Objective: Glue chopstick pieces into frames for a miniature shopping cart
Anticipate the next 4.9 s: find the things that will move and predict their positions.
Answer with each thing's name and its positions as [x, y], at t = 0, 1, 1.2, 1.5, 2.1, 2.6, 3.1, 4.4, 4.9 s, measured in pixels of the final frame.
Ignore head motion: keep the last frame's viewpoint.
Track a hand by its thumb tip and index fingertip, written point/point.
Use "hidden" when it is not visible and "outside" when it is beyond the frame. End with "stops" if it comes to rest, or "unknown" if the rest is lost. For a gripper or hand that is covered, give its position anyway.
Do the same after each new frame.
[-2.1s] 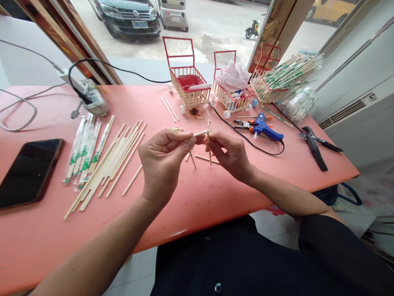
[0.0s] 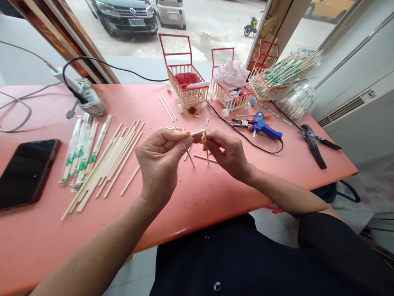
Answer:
right hand: [201, 140]/[202, 148] [202, 139]/[203, 148] [203, 139]/[203, 148] [203, 139]/[203, 147] [202, 139]/[204, 147] [203, 139]/[206, 148] [205, 138]/[205, 147] stops

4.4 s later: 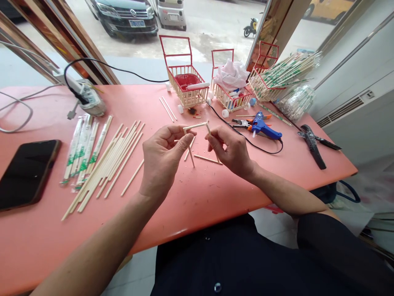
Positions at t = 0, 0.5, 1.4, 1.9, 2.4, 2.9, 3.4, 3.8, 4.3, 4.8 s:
right hand: [206, 136]/[210, 145] [204, 137]/[207, 145] [203, 140]/[207, 148] [201, 142]/[205, 148] [201, 143]/[206, 151] stops

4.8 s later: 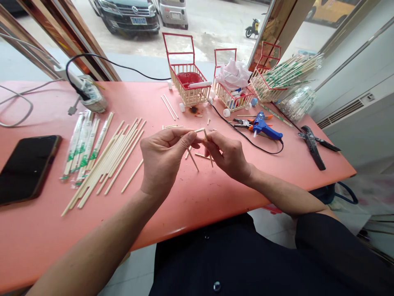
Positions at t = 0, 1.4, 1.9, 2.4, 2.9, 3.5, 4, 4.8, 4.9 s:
left hand: [198, 133]/[198, 133] [197, 133]/[198, 134] [197, 133]/[198, 133] [198, 134]/[197, 133] [198, 133]/[198, 133] [198, 133]/[198, 134] [200, 132]/[197, 134] [195, 129]/[190, 130] [196, 129]/[190, 130]

